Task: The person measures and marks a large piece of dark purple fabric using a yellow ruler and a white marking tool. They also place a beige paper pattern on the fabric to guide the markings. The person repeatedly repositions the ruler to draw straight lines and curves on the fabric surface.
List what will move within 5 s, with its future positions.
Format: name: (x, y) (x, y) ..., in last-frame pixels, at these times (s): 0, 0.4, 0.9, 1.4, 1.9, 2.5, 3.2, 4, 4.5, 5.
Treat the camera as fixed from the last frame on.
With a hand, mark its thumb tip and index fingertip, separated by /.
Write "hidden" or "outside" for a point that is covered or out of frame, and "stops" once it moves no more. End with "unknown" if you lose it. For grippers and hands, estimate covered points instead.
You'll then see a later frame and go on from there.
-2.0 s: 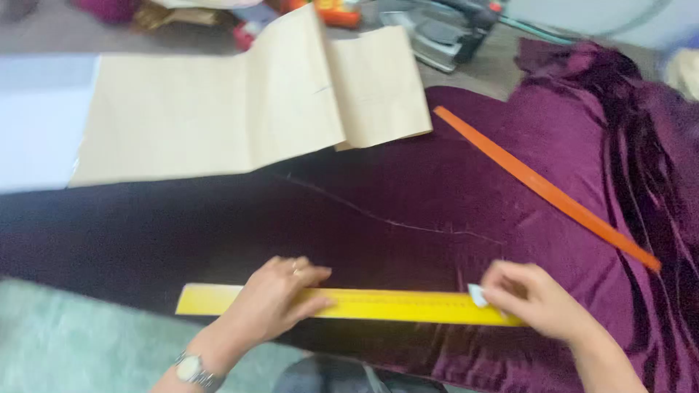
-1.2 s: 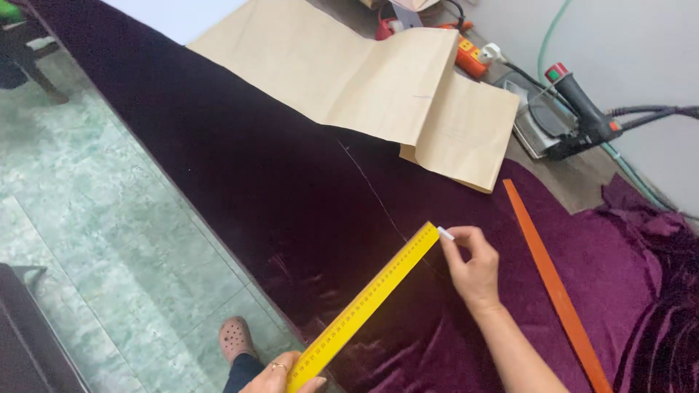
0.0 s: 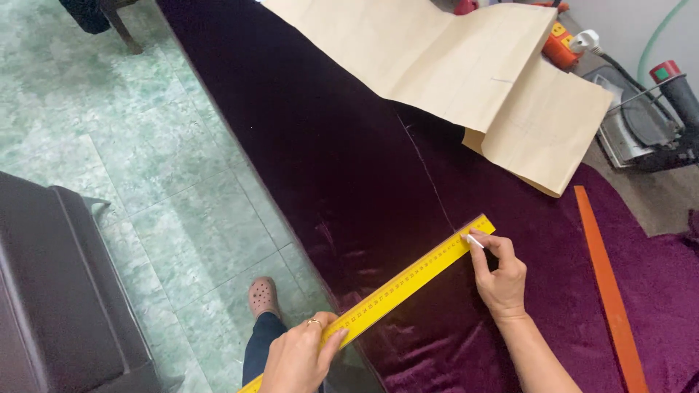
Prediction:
yellow straight ruler: (352, 324) (350, 325) (350, 324) (350, 319) (360, 312) (359, 312) (358, 312) (365, 306) (453, 255) (328, 142)
white tailor's chalk: (474, 241) (474, 243) (474, 242) (473, 240) (472, 239) (416, 253) (428, 248) (442, 243) (450, 241) (458, 212)
left hand: (342, 332)/(333, 325) (341, 330)/(333, 324) (340, 330)/(333, 323) (339, 326)/(333, 320) (428, 312)/(430, 280) (426, 315)/(424, 283) (414, 325)/(416, 307) (413, 309)/(416, 282) unknown
right hand: (471, 243)/(476, 242) (471, 244)/(478, 243) (470, 244)/(477, 243) (470, 242)/(476, 240) (469, 241)/(475, 238) (418, 255)/(415, 255) (373, 288)/(371, 289) (448, 245)/(451, 245) (454, 245)/(452, 239) (459, 217)/(458, 217)

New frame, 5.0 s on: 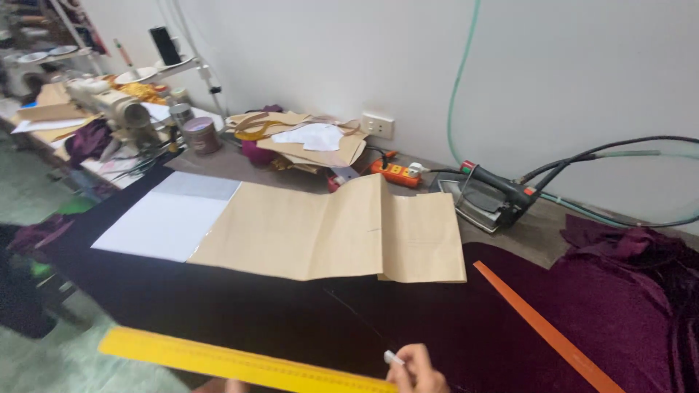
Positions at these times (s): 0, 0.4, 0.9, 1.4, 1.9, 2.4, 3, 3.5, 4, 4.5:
yellow straight ruler: (262, 371) (225, 247) (279, 281) (289, 278) (298, 293) (308, 287) (236, 241) (238, 279) (241, 317) (329, 320)
white tailor's chalk: (392, 358) (404, 290) (451, 267) (471, 268) (473, 268) (472, 260) (447, 208) (418, 381) outside outside
beige paper pattern: (284, 231) (284, 231) (283, 236) (282, 238) (280, 236) (280, 233) (279, 216) (232, 244) (263, 285) (282, 286)
left hand: (273, 366)/(256, 347) (245, 248)/(252, 246) (290, 265)/(299, 264) (294, 251)/(303, 246) (306, 263)/(315, 258) (304, 253)/(310, 248) (240, 214)/(244, 210) unknown
right hand: (395, 363)/(396, 362) (405, 295)/(408, 295) (450, 268)/(450, 268) (471, 269)/(471, 271) (471, 269)/(472, 269) (471, 261)/(474, 257) (445, 214)/(448, 208) (417, 384)/(413, 377) outside outside

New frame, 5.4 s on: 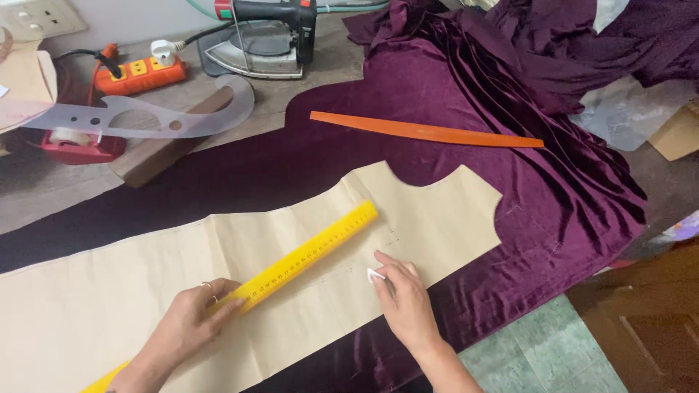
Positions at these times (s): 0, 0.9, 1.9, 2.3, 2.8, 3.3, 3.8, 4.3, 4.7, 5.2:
yellow straight ruler: (232, 303) (234, 302) (233, 305) (245, 300) (248, 295) (200, 230) (204, 220) (205, 214) (142, 158) (280, 332)
white tailor's chalk: (374, 275) (384, 276) (384, 277) (420, 264) (520, 205) (399, 163) (358, 158) (355, 163) (336, 85) (471, 186)
beige paper pattern: (142, 322) (142, 322) (142, 322) (142, 322) (142, 322) (168, 294) (144, 299) (156, 297) (156, 273) (159, 256)
left hand: (241, 299)/(244, 301) (260, 288)/(261, 286) (262, 291)/(259, 286) (263, 288)/(264, 281) (247, 300)/(243, 289) (221, 239)/(212, 223) (225, 230)/(222, 221) (224, 222)/(225, 215) (175, 167)/(155, 160) (293, 332)/(283, 317)
right hand: (374, 280)/(374, 282) (385, 279)/(382, 282) (384, 281)/(382, 283) (424, 264)/(419, 262) (522, 206)/(517, 210) (401, 162)/(401, 169) (359, 154)/(363, 166) (355, 157)/(359, 169) (335, 80)/(344, 91) (474, 185)/(471, 187)

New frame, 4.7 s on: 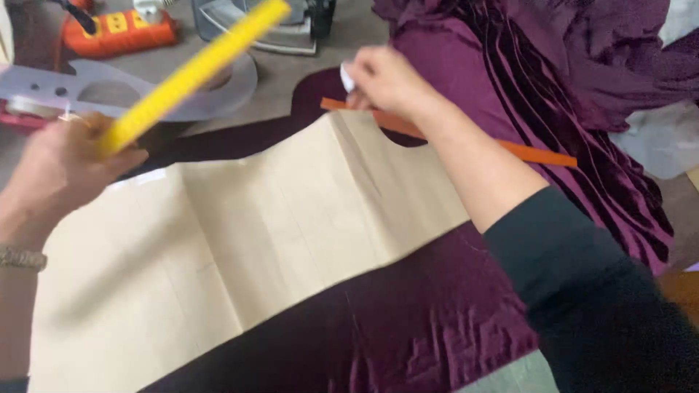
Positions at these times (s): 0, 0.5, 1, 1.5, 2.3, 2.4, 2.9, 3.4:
yellow straight ruler: (104, 147) (260, 354) (272, 373) (272, 372) (290, 367) (291, 369) (293, 373) (190, 302)
white tailor's chalk: (347, 76) (490, 216) (476, 293) (471, 294) (453, 306) (452, 303) (454, 314) (461, 301)
beige paper pattern: (120, 284) (130, 268) stops
left hand: (146, 160)/(121, 148) (275, 356)/(265, 335) (295, 369)/(287, 353) (301, 364)/(295, 350) (304, 364)/(293, 357) (303, 364)/(293, 355) (308, 362)/(293, 361) (199, 297)/(193, 287)
right hand: (347, 70)/(356, 86) (494, 215)/(489, 216) (481, 297)/(478, 288) (474, 300)/(473, 290) (457, 309)/(452, 299) (453, 306)/(449, 296) (456, 315)/(448, 311) (470, 307)/(466, 297)

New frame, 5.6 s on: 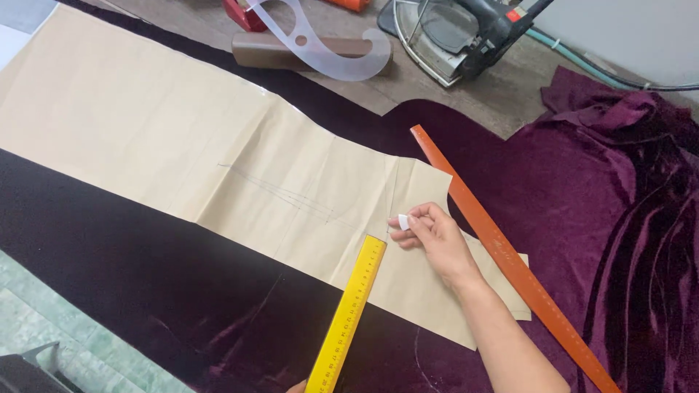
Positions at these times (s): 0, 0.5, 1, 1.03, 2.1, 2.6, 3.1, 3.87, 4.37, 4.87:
yellow straight ruler: hidden hidden (318, 386) (318, 387) outside outside outside outside stops
white tailor's chalk: (404, 222) (402, 220) (403, 218) (404, 218) (417, 226) (367, 386) outside outside outside outside
right hand: (410, 218)/(408, 216) (407, 217)/(406, 214) (407, 213)/(407, 219) (407, 213)/(407, 219) (422, 225)/(424, 227) outside/(365, 377) outside outside outside outside

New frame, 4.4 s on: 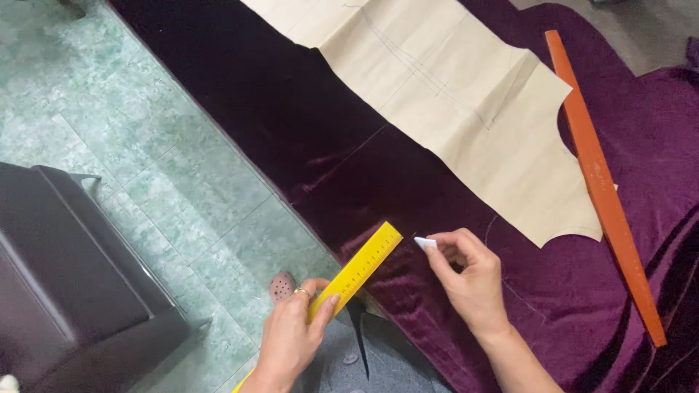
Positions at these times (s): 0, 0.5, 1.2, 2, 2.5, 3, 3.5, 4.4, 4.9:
yellow straight ruler: (295, 332) (293, 330) (305, 326) (221, 76) (394, 151) (496, 154) (462, 125) (452, 110) (450, 110)
white tailor's chalk: (425, 242) (414, 243) (422, 253) (462, 236) (483, 227) (583, 225) (559, 200) (540, 183) (542, 180)
left hand: (334, 299)/(331, 292) (332, 299)/(327, 290) (335, 297)/(323, 290) outside (296, 37)/(304, 45) (321, 53)/(339, 32) (318, 50)/(335, 38) (317, 43)/(336, 16) (324, 50)/(339, 19)

